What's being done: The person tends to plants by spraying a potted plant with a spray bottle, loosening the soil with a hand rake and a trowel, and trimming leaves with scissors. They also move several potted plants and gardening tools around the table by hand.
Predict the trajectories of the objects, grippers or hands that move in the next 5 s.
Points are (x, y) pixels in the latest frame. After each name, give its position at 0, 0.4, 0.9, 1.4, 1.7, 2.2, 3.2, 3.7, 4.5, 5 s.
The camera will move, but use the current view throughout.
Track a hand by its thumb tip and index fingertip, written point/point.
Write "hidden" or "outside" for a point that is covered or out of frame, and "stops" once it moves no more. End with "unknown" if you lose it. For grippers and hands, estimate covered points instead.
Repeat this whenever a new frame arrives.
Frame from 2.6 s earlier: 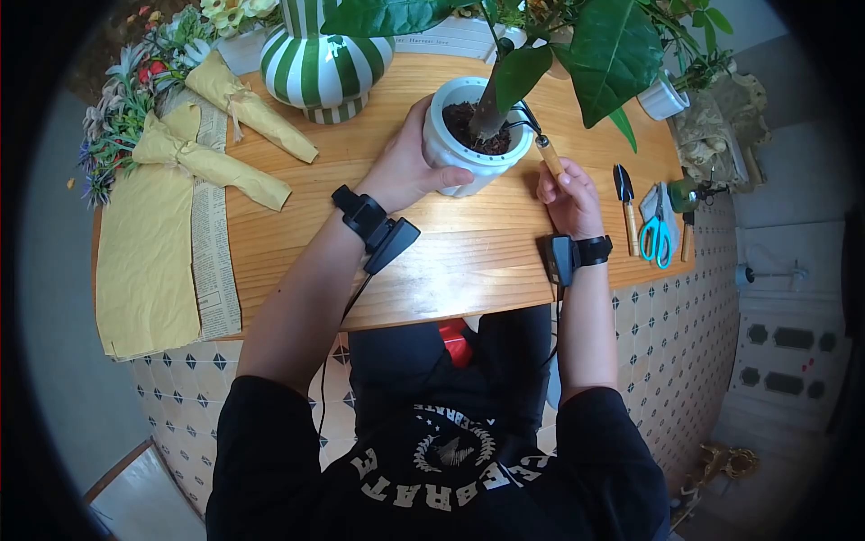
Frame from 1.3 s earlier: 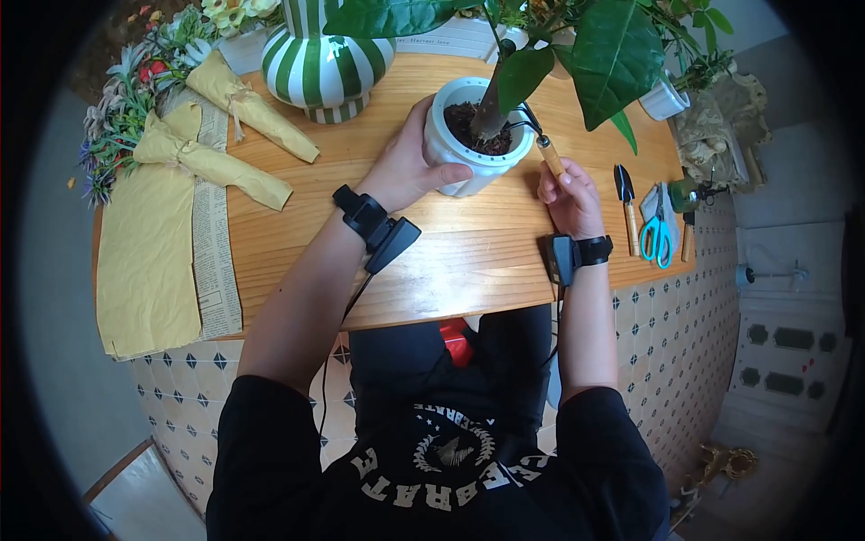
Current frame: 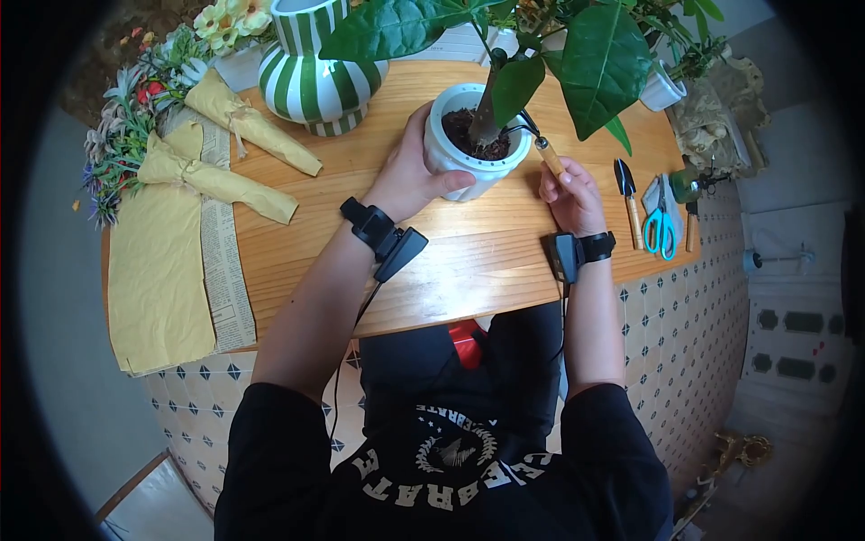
left hand: (478, 182)/(436, 104) (478, 183)/(439, 105) (486, 183)/(450, 109) stops

